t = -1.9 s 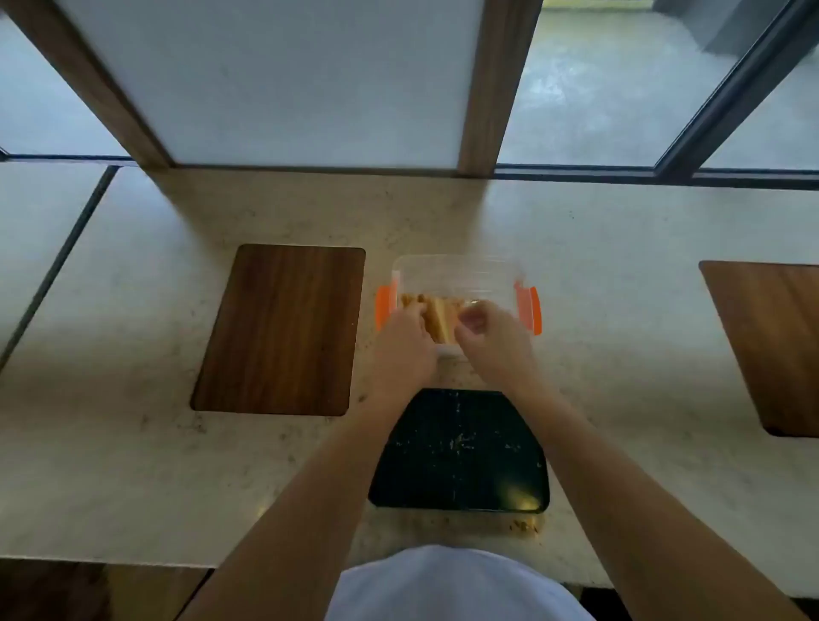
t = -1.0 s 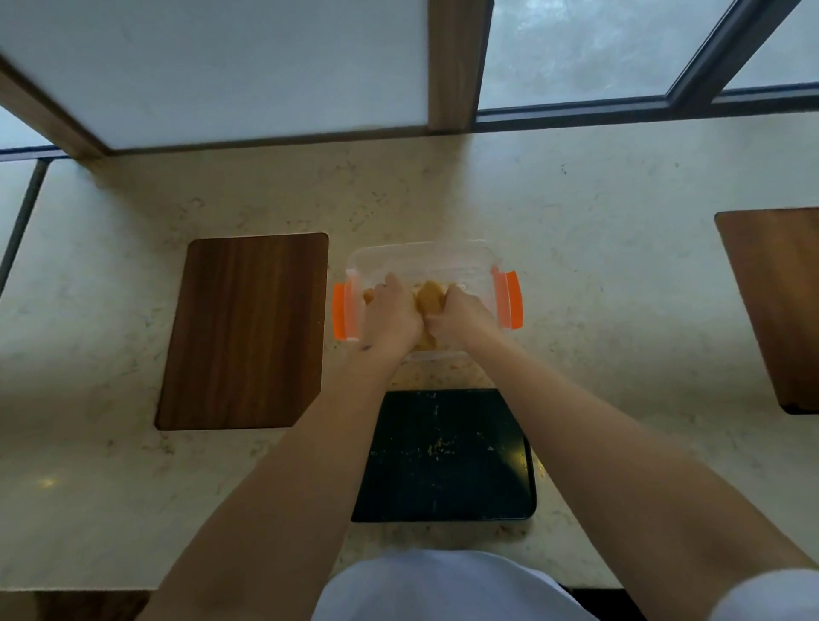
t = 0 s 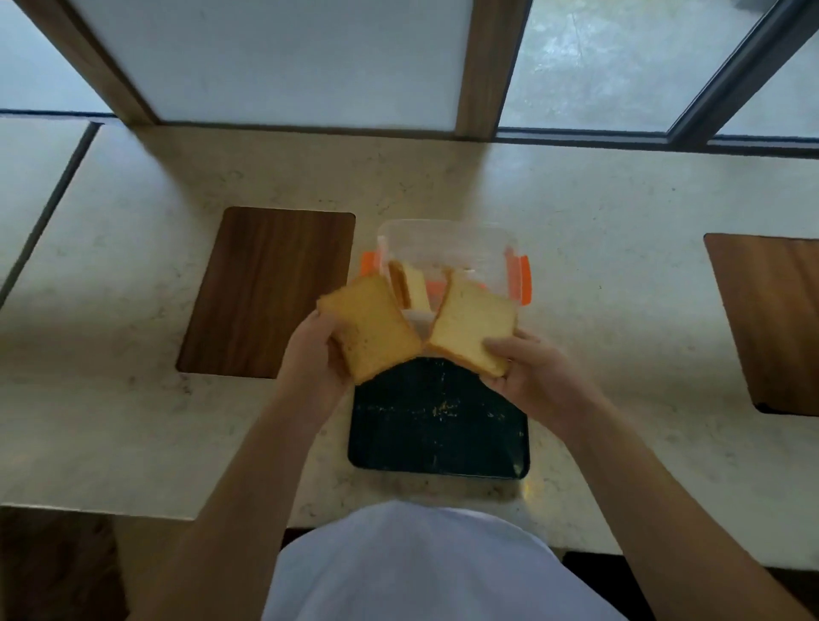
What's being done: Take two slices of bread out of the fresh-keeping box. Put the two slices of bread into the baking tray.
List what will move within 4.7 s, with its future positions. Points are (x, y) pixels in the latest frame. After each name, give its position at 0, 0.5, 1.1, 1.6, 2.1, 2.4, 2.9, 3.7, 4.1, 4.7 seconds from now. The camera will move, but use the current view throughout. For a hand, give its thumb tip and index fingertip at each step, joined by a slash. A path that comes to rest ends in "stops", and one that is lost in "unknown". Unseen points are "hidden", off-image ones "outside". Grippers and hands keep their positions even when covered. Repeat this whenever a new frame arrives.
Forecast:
bread slice with a browned side: (472, 324) (405, 365) (394, 388) (405, 400) (380, 425) (386, 425) (376, 436) (387, 441) stops
pale bread slice: (370, 328) (322, 404) (316, 406) (320, 407) (317, 413) (312, 409) (302, 413) (385, 378) (401, 372) (392, 380)
left hand: (349, 316)/(356, 297) (313, 391)/(293, 383) (306, 392)/(291, 379) (309, 391)/(295, 378) (308, 398)/(293, 386) (303, 396)/(287, 386) (293, 401)/(279, 391) (388, 376)/(378, 352) (376, 368)/(378, 365) (371, 363)/(361, 353)
right hand: (482, 344)/(470, 324) (419, 378)/(414, 365) (398, 412)/(401, 376) (377, 412)/(409, 357) (386, 458)/(369, 404) (387, 450)/(385, 386) (382, 454)/(368, 403) (400, 371)/(402, 358) (421, 367)/(423, 360) (402, 408)/(414, 389)

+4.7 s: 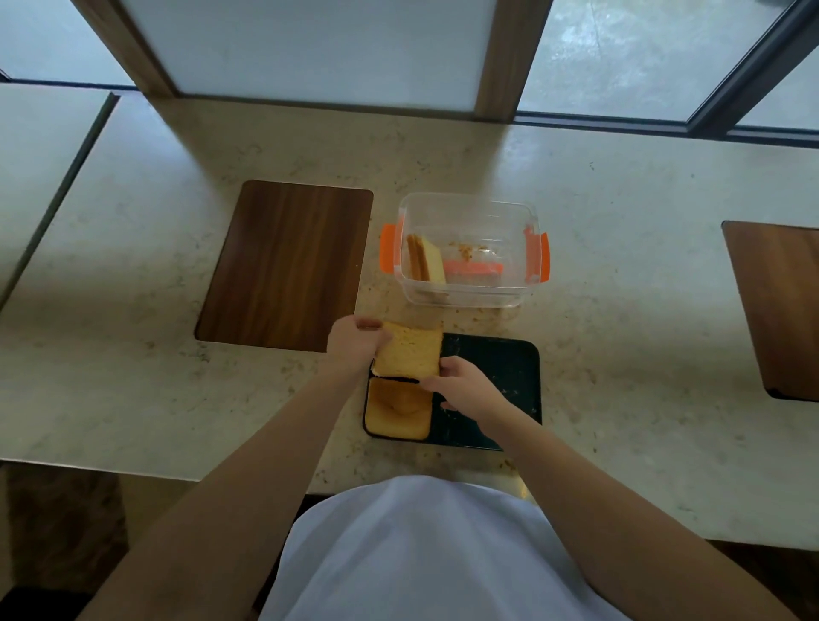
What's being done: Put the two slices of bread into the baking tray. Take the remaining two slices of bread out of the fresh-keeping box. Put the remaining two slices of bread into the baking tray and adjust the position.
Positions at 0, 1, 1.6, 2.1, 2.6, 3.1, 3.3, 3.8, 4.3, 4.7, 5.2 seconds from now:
pale bread slice: (431, 262) (431, 262) (431, 262) (448, 257) (465, 251) (463, 254) (460, 256) (504, 195) (514, 375) (495, 398) (499, 376)
pale bread slice: (417, 259) (417, 259) (417, 259) (428, 254) (439, 250) (450, 245) (446, 246) (460, 200) (426, 379) (434, 403) (440, 394)
left hand: (389, 334)/(379, 325) (383, 356)/(380, 333) (438, 251)/(428, 241) (447, 221)/(438, 240) (440, 234)/(404, 229) (446, 248)/(425, 242) (451, 257)/(443, 260) (451, 187)/(457, 190) (412, 373)/(415, 357) (420, 394)/(423, 380) (429, 387)/(433, 370)
right hand: (419, 378)/(429, 362) (424, 371)/(429, 365) (460, 270)/(453, 272) (448, 260)/(450, 265) (446, 265)/(448, 273) (462, 266)/(463, 273) (463, 269)/(463, 277) (511, 200)/(512, 212) (514, 380)/(516, 368) (501, 399)/(507, 394) (519, 380)/(533, 363)

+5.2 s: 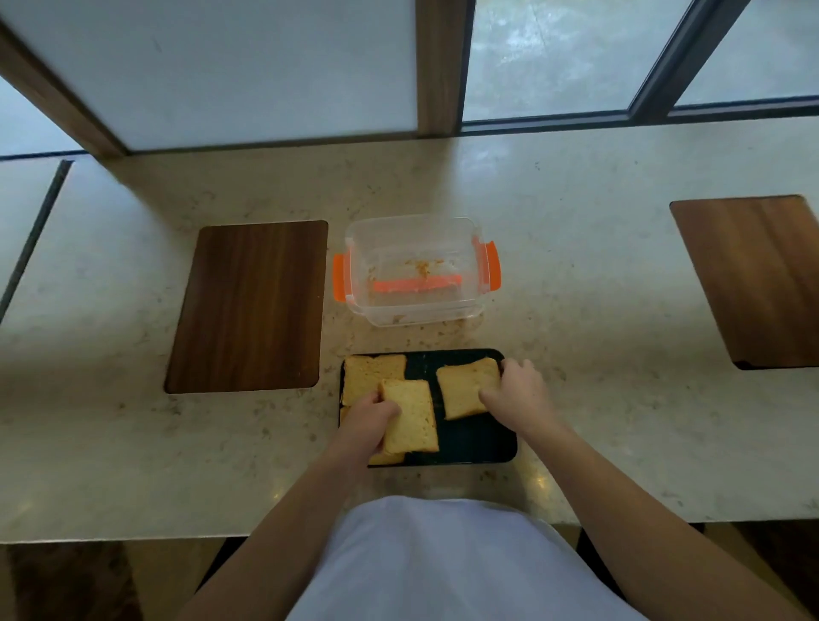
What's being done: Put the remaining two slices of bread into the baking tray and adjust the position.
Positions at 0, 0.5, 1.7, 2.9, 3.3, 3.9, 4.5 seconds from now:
pale bread slice: (408, 416) (415, 403) (451, 380) (475, 432) stops
left hand: (396, 410)/(398, 392) (403, 395)/(401, 384) (430, 378)/(431, 371) (446, 430)/(445, 436) (451, 421)/(447, 417) (333, 387)/(341, 392) (345, 383)/(348, 392)
right hand: (486, 390)/(499, 370) (486, 412)/(464, 354) (474, 384)/(470, 375) (499, 425)/(504, 410) (490, 435)/(499, 407) (413, 402)/(415, 395) (403, 394)/(409, 388)

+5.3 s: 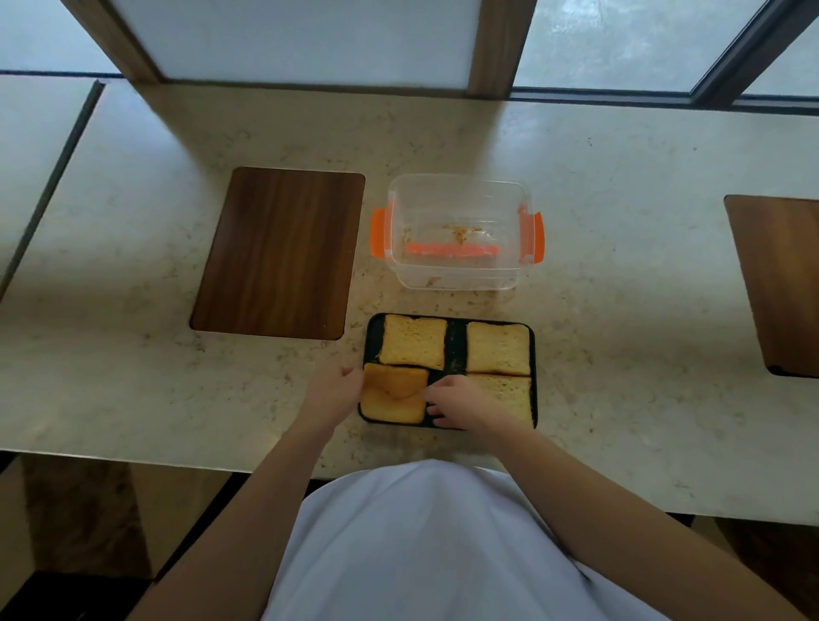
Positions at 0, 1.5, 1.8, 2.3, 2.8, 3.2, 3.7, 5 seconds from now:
pale bread slice: (504, 398) (504, 398) (504, 398) (498, 404) (496, 401) (492, 402) (484, 401) (483, 403)
left hand: (358, 371)/(363, 379) (478, 344)/(470, 333) (473, 342)/(464, 333) (468, 381)/(461, 363) (473, 403)/(459, 365) (480, 413)/(465, 371) (460, 393)/(454, 375) (381, 355)/(371, 337)
right hand: (426, 390)/(426, 391) (510, 354)/(524, 347) (500, 353)/(511, 347) (531, 387)/(537, 390) (525, 395)/(528, 394) (517, 398)/(521, 392) (509, 394)/(511, 390) (418, 366)/(435, 346)

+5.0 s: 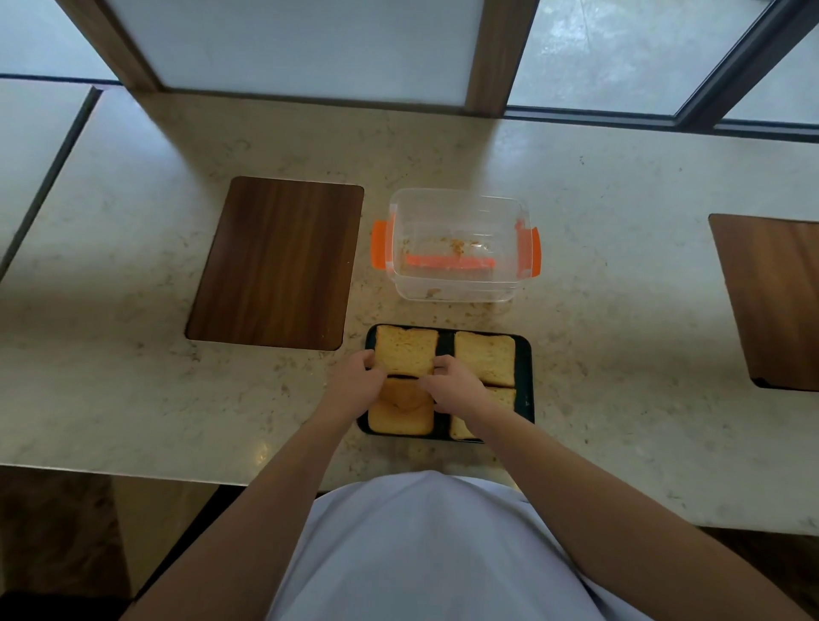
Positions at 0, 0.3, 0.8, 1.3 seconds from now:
left hand: (381, 366)/(370, 347) (384, 367)/(390, 361) (476, 374)/(465, 345) (477, 376)/(468, 357)
right hand: (418, 377)/(433, 357) (427, 373)/(443, 357) (511, 384)/(525, 368) (505, 386)/(511, 372)

